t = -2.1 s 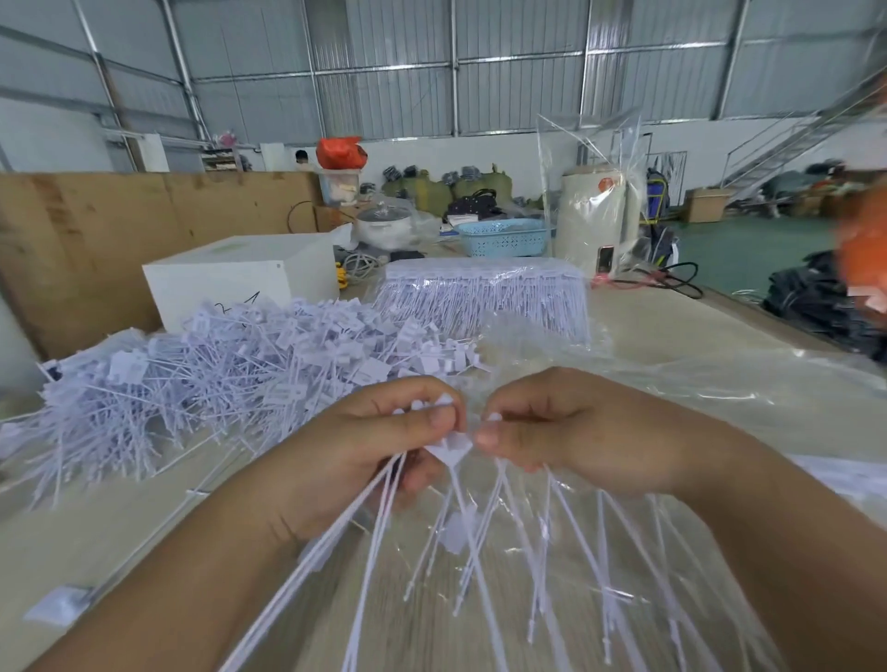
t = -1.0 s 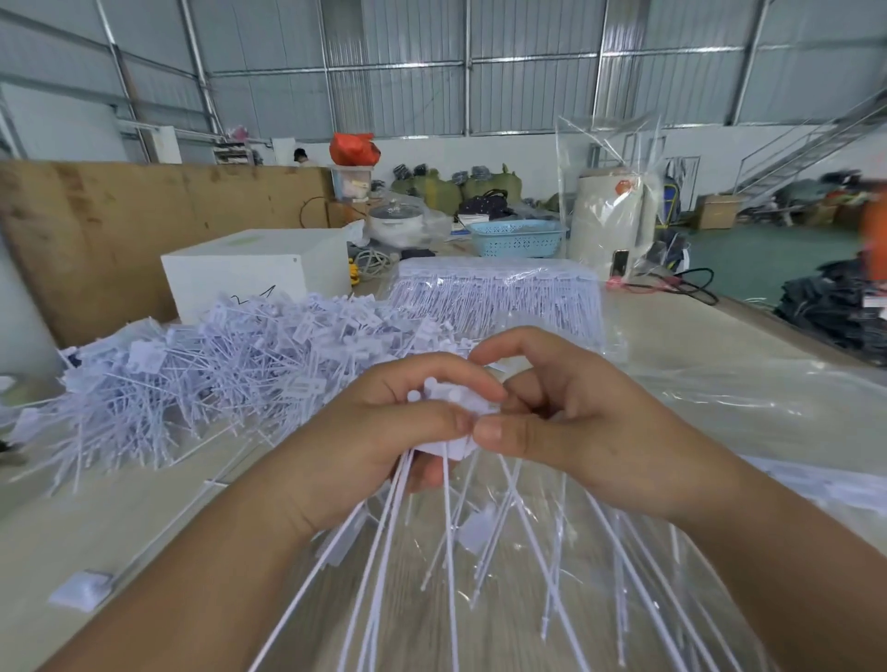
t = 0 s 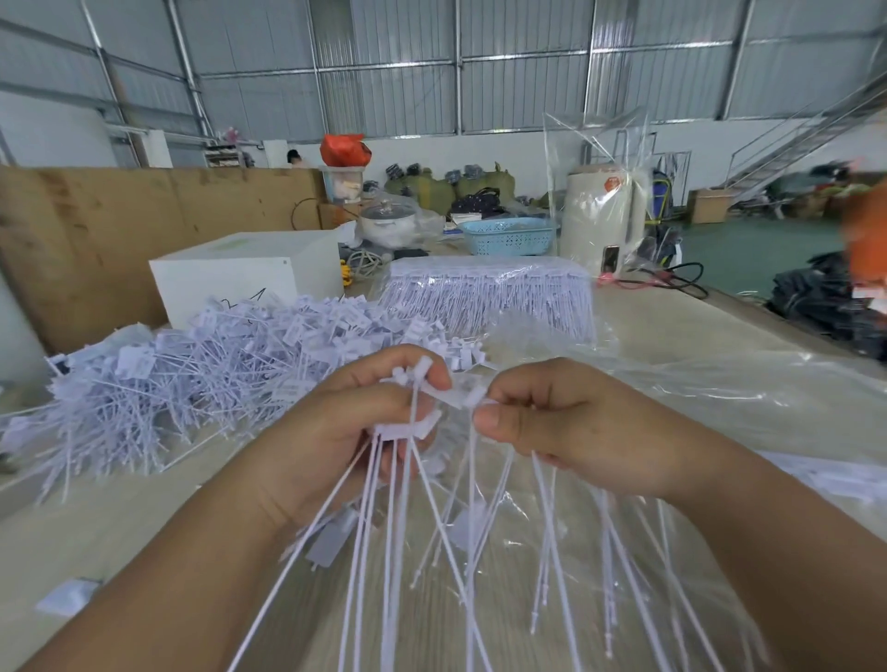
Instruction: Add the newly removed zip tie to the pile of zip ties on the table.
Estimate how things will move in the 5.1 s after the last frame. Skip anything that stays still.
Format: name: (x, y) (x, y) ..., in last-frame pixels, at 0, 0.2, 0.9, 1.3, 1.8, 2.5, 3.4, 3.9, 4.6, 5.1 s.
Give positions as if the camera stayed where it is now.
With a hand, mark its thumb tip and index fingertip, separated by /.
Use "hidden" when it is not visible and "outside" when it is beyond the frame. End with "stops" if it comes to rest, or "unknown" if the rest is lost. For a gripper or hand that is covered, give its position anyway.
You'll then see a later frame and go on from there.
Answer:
bunch of white zip ties: (423, 441) (425, 434) (434, 419) (403, 429) (412, 444) (414, 445) (448, 443) (427, 432) (427, 442) (423, 479)
left hand: (429, 417)/(445, 391) (453, 410)/(445, 399) (458, 344)/(425, 371) (447, 379)/(433, 383) (458, 410)/(451, 412) (458, 405)/(484, 393) (496, 404)/(462, 396) (481, 410)/(453, 387) (475, 418)/(459, 399) (481, 470)/(483, 444)
right hand: (467, 413)/(527, 437) (473, 422)/(522, 439) (452, 355)/(476, 401) (459, 389)/(471, 385) (465, 429)/(535, 451) (461, 414)/(469, 397) (473, 364)/(509, 410) (466, 363)/(495, 422) (477, 403)/(470, 383) (479, 440)/(493, 452)

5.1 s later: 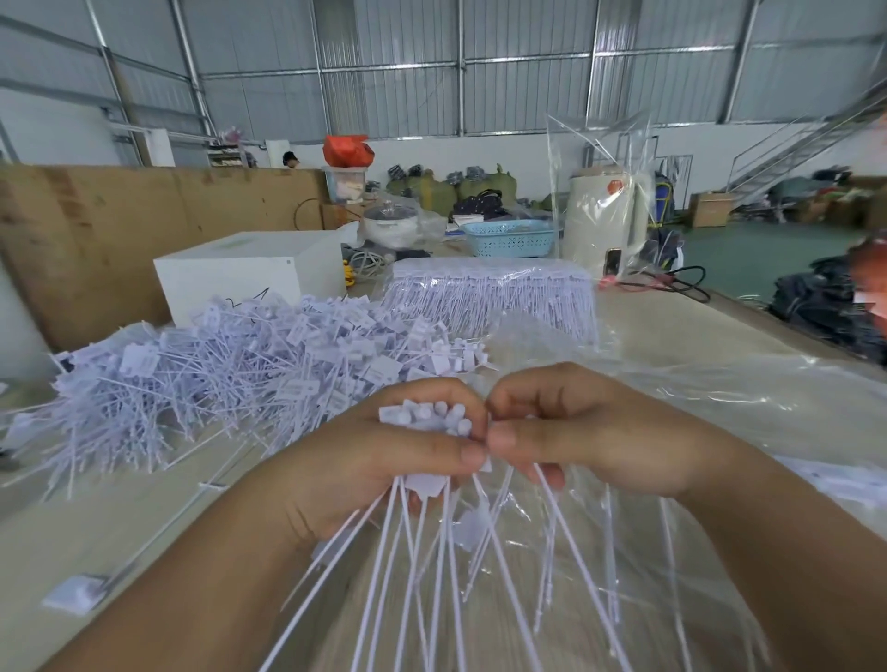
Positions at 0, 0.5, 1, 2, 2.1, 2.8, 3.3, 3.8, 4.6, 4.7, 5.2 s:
bunch of white zip ties: (428, 478) (433, 432) (456, 456) (434, 391) (430, 394) (385, 403) hidden hidden hidden hidden hidden
strip of white zip ties: (825, 479) (825, 479) (825, 479) (825, 479) (825, 479) (825, 479) (825, 479) (825, 479) (825, 479) (825, 479) (656, 461)
clear plastic bag: (707, 450) (707, 450) (707, 450) (707, 450) (707, 450) (671, 446) (656, 425) (643, 432) (652, 451) (641, 437) (624, 423)
left hand: (487, 470)/(489, 444) (477, 394)/(452, 393) (500, 432)/(485, 404) (466, 371)/(448, 387) (442, 368)/(439, 388) (371, 370)/(364, 333) (419, 347)/(404, 335) (394, 406)/(410, 349) (443, 434)/(459, 398) (417, 396)/(434, 397) (399, 393)/(407, 386)
right hand: (485, 440)/(498, 452) (515, 322)/(558, 369) (461, 370)/(475, 352) (426, 446)/(385, 456) (415, 446)/(380, 455) (438, 493)/(446, 473) (447, 500)/(455, 498) (461, 435)/(489, 436) (500, 433)/(470, 391) (456, 449)/(452, 446) (499, 457)/(503, 453)

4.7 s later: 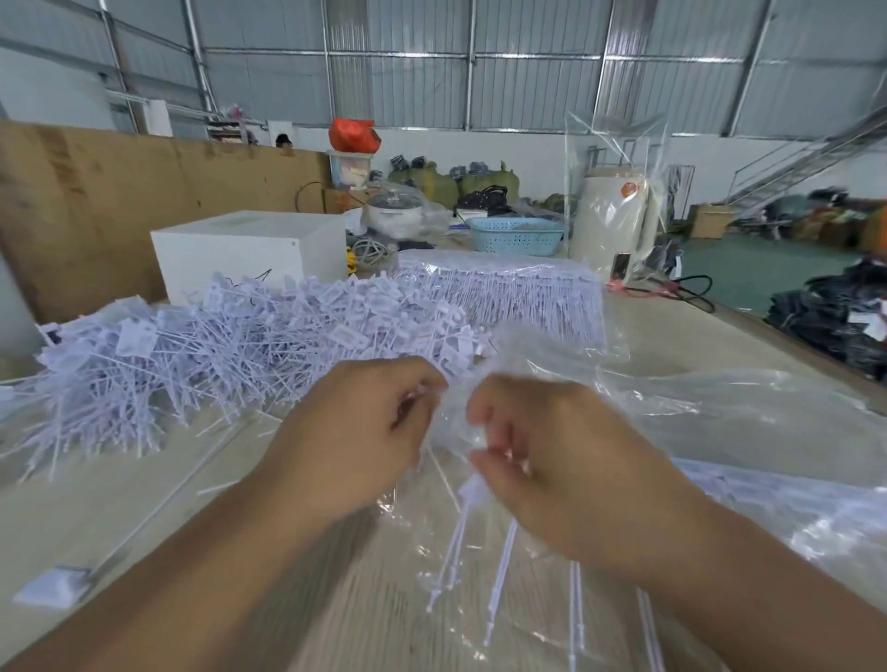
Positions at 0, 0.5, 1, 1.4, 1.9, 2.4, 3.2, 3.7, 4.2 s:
strip of white zip ties: (741, 485) (686, 473) (643, 446) (635, 450) (508, 382) (459, 375) (462, 406) (492, 351) (491, 383)
clear plastic bag: (679, 450) (665, 435) (674, 456) (671, 463) (704, 467) stops
left hand: (433, 392)/(450, 393) (416, 388)/(424, 381) (396, 428)/(459, 408) (444, 445)/(456, 428) (408, 320)/(456, 370) (394, 329)/(380, 335) (471, 409)/(476, 405) (419, 403)/(406, 409) (446, 406)/(449, 335)
right hand: (476, 451)/(473, 447) (512, 460)/(516, 456) (472, 459)/(452, 425) (471, 454)/(465, 423) (495, 388)/(487, 385) (472, 401)/(473, 390) (484, 389)/(491, 429) (599, 318)/(564, 287) (541, 359)/(518, 288)

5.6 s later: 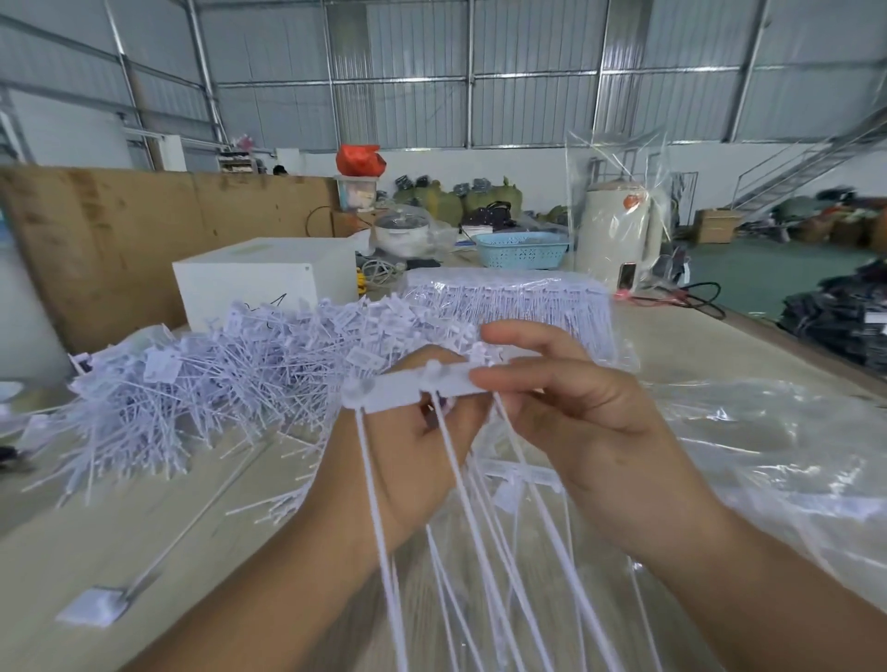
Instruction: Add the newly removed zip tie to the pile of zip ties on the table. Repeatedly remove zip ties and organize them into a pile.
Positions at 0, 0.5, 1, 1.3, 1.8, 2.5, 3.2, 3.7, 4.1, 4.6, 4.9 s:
strip of white zip ties: (457, 380) (452, 353) (500, 341) (515, 376) (522, 433) (515, 393) (509, 458) (500, 449) (503, 458) (525, 477) (530, 458)
right hand: (494, 402)/(471, 386) (431, 479)/(439, 340) (529, 369)/(494, 326) (558, 403)/(501, 359) (534, 446)/(571, 469) (485, 383)/(553, 426) (494, 413)/(492, 403) (464, 435)/(490, 449) (480, 436)/(510, 486) (497, 425)/(501, 474) (515, 391)/(526, 447)

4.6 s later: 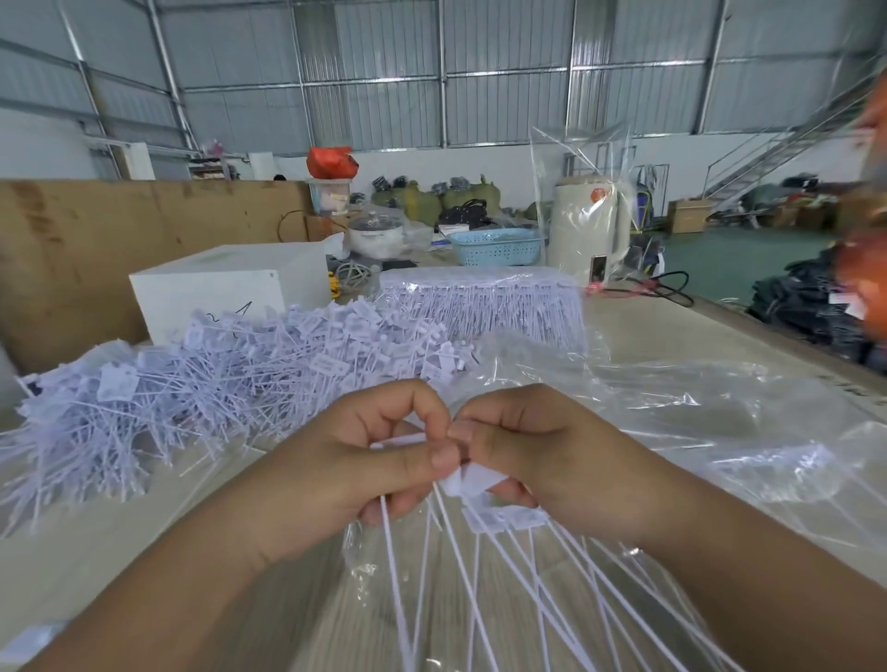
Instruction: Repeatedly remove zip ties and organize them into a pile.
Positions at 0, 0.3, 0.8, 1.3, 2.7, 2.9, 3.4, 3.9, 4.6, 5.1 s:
strip of white zip ties: (478, 478) (483, 459) (497, 446) (474, 446) (479, 460) (483, 487) (486, 501) (477, 468) (484, 492) (466, 449)
left hand: (451, 455)/(439, 460) (465, 461)/(469, 446) (458, 454)/(489, 405) (466, 488)/(500, 377) (445, 432)/(480, 412) (451, 462)/(448, 464) (486, 487)/(408, 501) (458, 419)/(422, 449) (468, 427)/(505, 437) (471, 391)/(438, 417)
right hand: (450, 427)/(456, 476) (469, 391)/(485, 447) (480, 379)/(512, 440) (460, 382)/(468, 442) (479, 437)/(453, 377) (457, 449)/(447, 397) (453, 444)/(513, 465) (461, 417)/(446, 395) (461, 461)/(442, 417) (463, 365)/(540, 414)

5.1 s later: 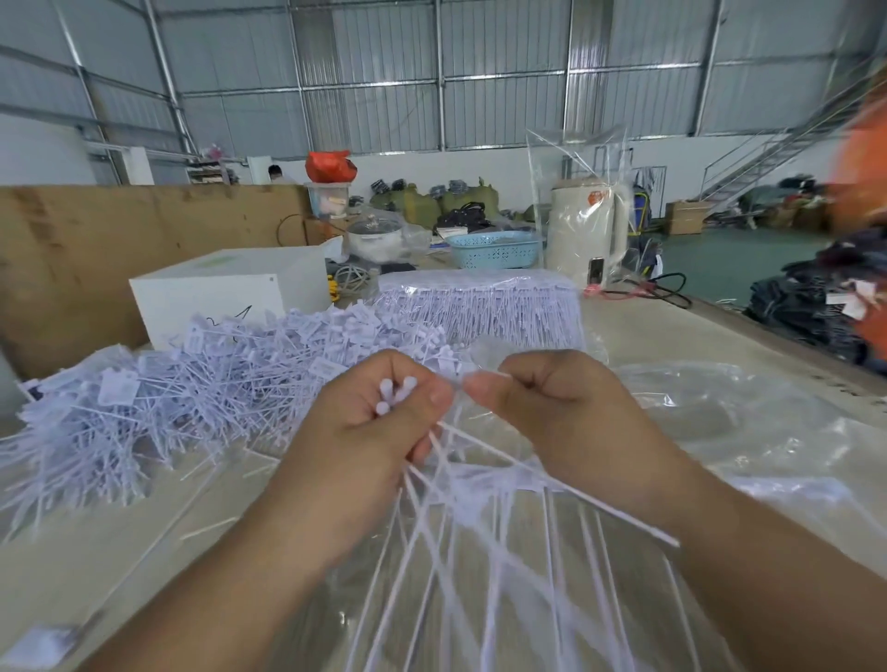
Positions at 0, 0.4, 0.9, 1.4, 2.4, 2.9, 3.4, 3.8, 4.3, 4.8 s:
strip of white zip ties: (464, 450) (453, 465) (461, 445) (471, 483) (450, 472) (450, 451) (443, 406) (444, 462) (450, 470) (442, 417)
left hand: (469, 392)/(437, 419) (444, 462)/(489, 411) (447, 370)/(442, 383) (468, 479)/(504, 444) (462, 471)/(480, 437) (443, 465)/(433, 456) (441, 420)/(430, 400) (453, 471)/(480, 430) (457, 488)/(469, 465) (451, 402)/(441, 400)
right hand: (461, 367)/(537, 415) (458, 417)/(473, 421) (464, 371)/(508, 414) (453, 438)/(438, 377) (449, 464)/(435, 376) (472, 450)/(512, 478) (484, 382)/(485, 372) (458, 447)/(446, 376) (460, 443)/(532, 462) (449, 374)/(495, 412)

